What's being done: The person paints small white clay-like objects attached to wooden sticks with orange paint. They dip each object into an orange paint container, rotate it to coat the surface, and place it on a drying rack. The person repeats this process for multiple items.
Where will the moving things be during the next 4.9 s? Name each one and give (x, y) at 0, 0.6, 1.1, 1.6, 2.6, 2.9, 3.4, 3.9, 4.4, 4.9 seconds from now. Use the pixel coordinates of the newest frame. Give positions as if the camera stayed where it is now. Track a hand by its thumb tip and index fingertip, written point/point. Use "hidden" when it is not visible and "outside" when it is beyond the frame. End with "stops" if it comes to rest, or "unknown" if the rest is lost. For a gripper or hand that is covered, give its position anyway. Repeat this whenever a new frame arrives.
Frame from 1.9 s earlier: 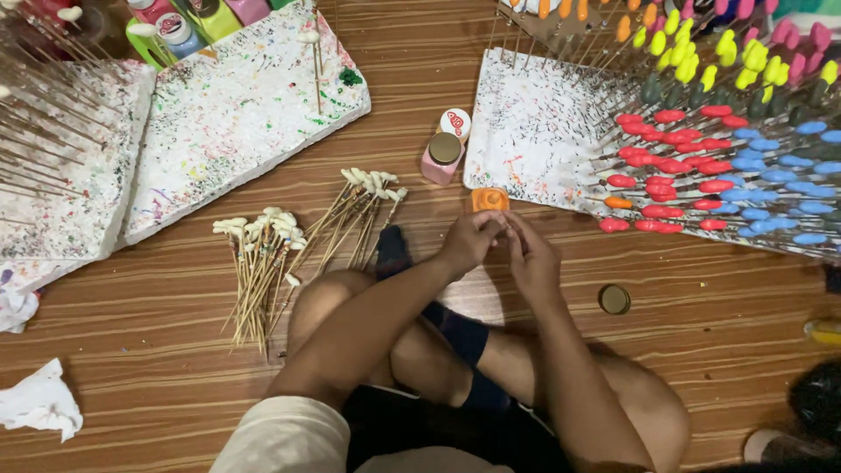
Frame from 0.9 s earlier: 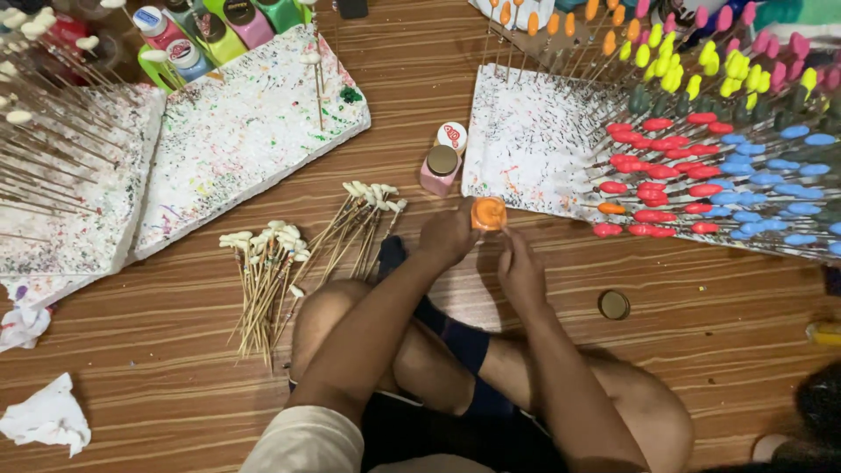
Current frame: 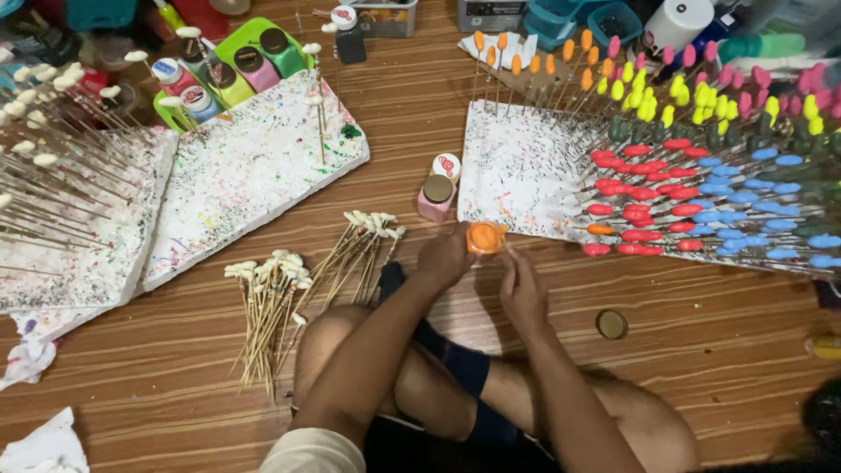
wooden stick with orange-painted clay piece: (502, 242) (503, 243) (507, 243) (505, 242) (498, 248) (499, 247) (503, 236) (524, 232) (518, 232) (517, 235)
left hand: (472, 253)/(467, 228) (472, 254)/(467, 228) (472, 253)/(468, 226) (472, 250)/(469, 226) (470, 254)/(466, 227) (471, 253)/(468, 228) (470, 258)/(460, 247) (498, 257)/(497, 245) (513, 267)/(520, 235) (509, 259)/(517, 239)
right hand: (511, 265)/(505, 246) (510, 268)/(505, 247) (515, 266)/(508, 248) (511, 265)/(508, 251) (507, 272)/(497, 253) (506, 272)/(499, 250) (508, 261)/(504, 238) (529, 256)/(527, 235) (523, 257)/(522, 238) (521, 257)/(522, 235)

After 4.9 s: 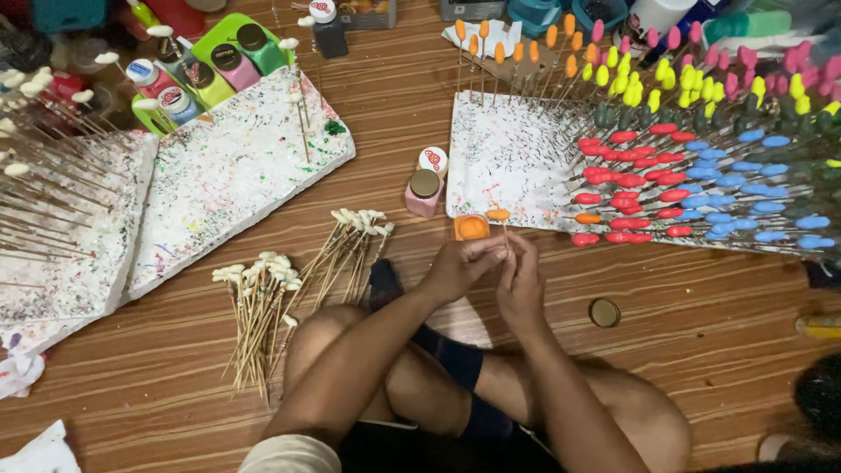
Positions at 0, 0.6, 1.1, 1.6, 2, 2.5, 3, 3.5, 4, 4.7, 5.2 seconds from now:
wooden stick with orange-painted clay piece: (505, 233) (511, 249) (510, 244) (305, 156) (315, 153) (337, 151) (343, 152) (345, 152) stops
left hand: (498, 257)/(505, 237) (505, 258)/(510, 258) (503, 256)/(507, 255) (319, 173)/(324, 163) (318, 170)/(324, 159) (336, 171)/(341, 158) (342, 175)/(347, 162) stops
right hand: (510, 255)/(510, 233) (510, 258)/(513, 247) (504, 260)/(507, 249) (473, 263)/(477, 253) (408, 235)/(400, 224) (385, 238)/(385, 231) (389, 244)/(392, 238) (387, 235)/(387, 233) (398, 235)/(397, 234) (405, 240)/(406, 238) (409, 239)/(405, 236)

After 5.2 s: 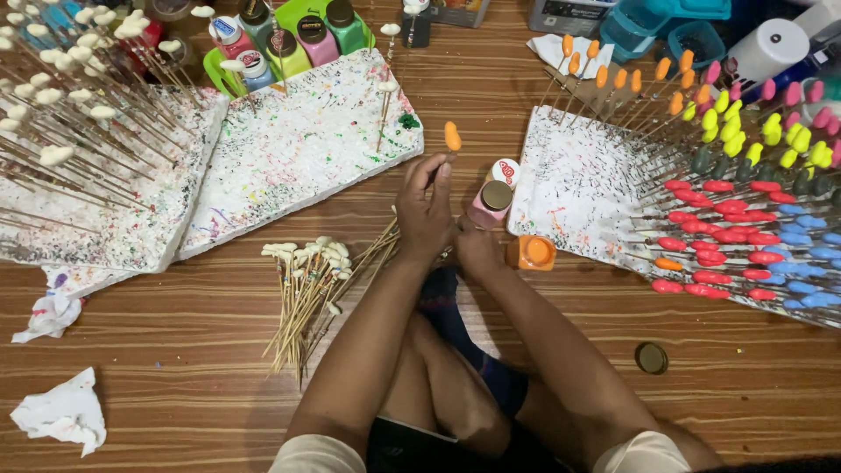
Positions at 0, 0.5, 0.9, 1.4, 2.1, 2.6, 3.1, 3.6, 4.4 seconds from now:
wooden stick with orange-painted clay piece: (452, 146) (448, 143) (443, 141) (471, 148) (540, 192) (532, 195) (582, 234) (592, 274) (595, 279)
wooden stick with white clay piece: hidden (444, 249) (465, 235) (518, 254) (616, 262) (640, 266) (714, 298) (721, 326) (722, 324)
left hand: (444, 169)/(451, 158) (443, 167)/(448, 156) (440, 165)/(443, 154) (467, 172)/(472, 161) (554, 218)/(554, 213) (549, 220)/(548, 217) (571, 253)/(591, 252) (578, 282)/(596, 290) (580, 286)/(596, 296)
right hand: (461, 239)/(457, 235) (456, 238)/(456, 233) (454, 233)/(463, 236) (522, 243)/(510, 248) (634, 308)/(628, 279) (696, 326)/(690, 266) (729, 289)/(700, 282) (721, 316)/(686, 310) (712, 308)/(679, 304)

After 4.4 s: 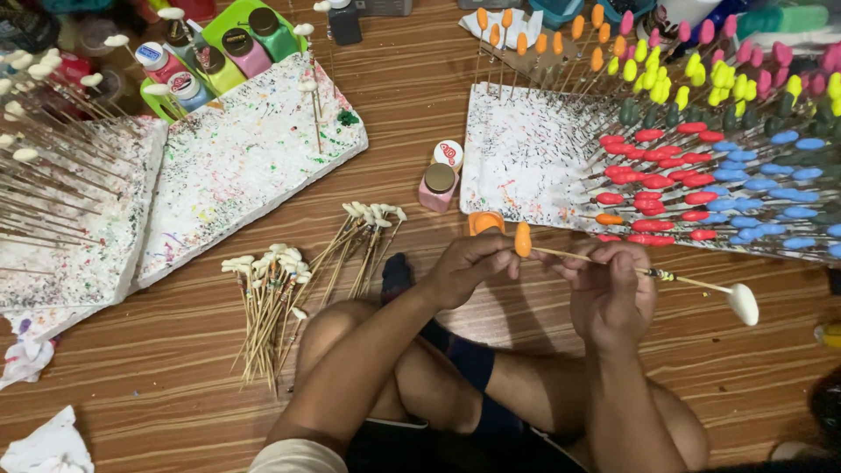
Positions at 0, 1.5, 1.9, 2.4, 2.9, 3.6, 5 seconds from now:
wooden stick with orange-painted clay piece: (522, 247) (523, 248) (523, 248) (523, 248) (524, 247) (524, 245) (500, 268)
wooden stick with white clay piece: (640, 271) (643, 275) (644, 275) (644, 274) (650, 274) (651, 277) (621, 272)
right hand: (628, 256)/(601, 258) (635, 262)/(604, 264) (641, 264)/(608, 264) (637, 259)/(604, 261) (647, 262)/(611, 265) (644, 265)/(608, 268) (607, 250)/(586, 249)

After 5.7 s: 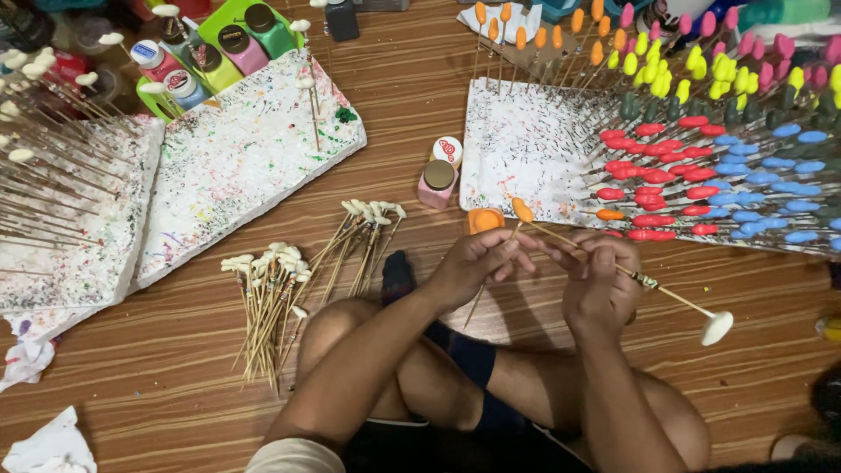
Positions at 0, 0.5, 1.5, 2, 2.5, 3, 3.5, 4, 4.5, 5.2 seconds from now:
wooden stick with orange-painted clay piece: (499, 256) (500, 255) (520, 232) (522, 232) (460, 178) (489, 184) (572, 48) (599, 33) (593, 37) (589, 43)
wooden stick with white clay piece: (626, 271) (628, 271) (634, 270) (637, 269) (612, 219) (574, 214) (579, 191) (582, 184) (579, 187) (577, 189)
left hand: (514, 242)/(533, 241) (515, 241)/(536, 243) (515, 244)/(536, 245) (516, 245)/(537, 245) (462, 206)/(477, 184) (492, 205)/(490, 197) (556, 82)/(559, 75) (578, 62)/(588, 51) (575, 64)/(583, 55) (572, 70)/(576, 63)
right hand: (613, 249)/(591, 247) (617, 251)/(596, 249) (627, 250)/(603, 248) (630, 250)/(603, 248) (570, 228)/(576, 253) (549, 219)/(544, 221) (549, 187)/(549, 192) (555, 184)/(551, 184) (552, 186)/(548, 187) (549, 189)/(545, 190)

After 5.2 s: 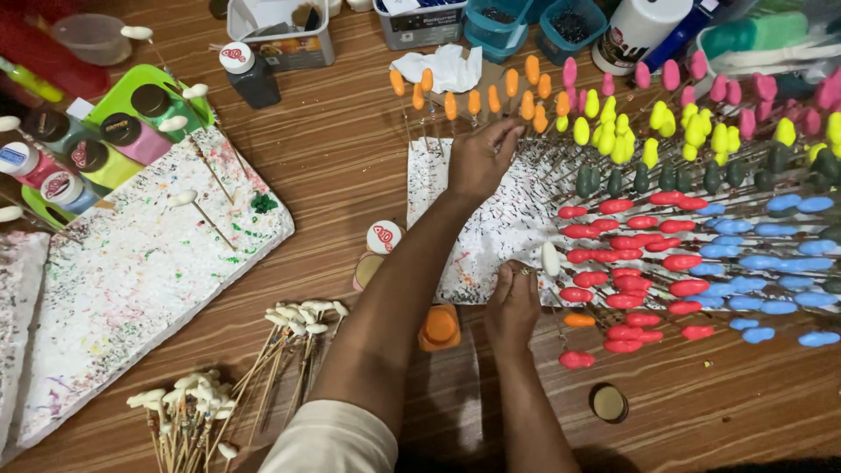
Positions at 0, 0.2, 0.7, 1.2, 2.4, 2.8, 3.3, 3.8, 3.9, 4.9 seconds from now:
wooden stick with white clay piece: (537, 267) (537, 267) (537, 267) (538, 277) (550, 321) (543, 338) (573, 351) (492, 320) (490, 326) (478, 347)
left hand: (514, 133)/(518, 126) (513, 131)/(515, 123) (516, 132)/(520, 124) (502, 154)/(502, 140) (438, 301)/(437, 272) (449, 314)/(457, 287) (462, 330)/(468, 316) (484, 356)/(487, 324) (482, 352)/(486, 332) (475, 370)/(470, 352)
right hand: (506, 268)/(503, 268) (507, 267)/(503, 268) (506, 266)/(503, 266) (502, 273)/(499, 274) (524, 299)/(526, 288) (515, 316)/(510, 305) (529, 335)/(518, 325) (479, 349)/(477, 345) (473, 349)/(477, 350) (492, 370)/(484, 357)

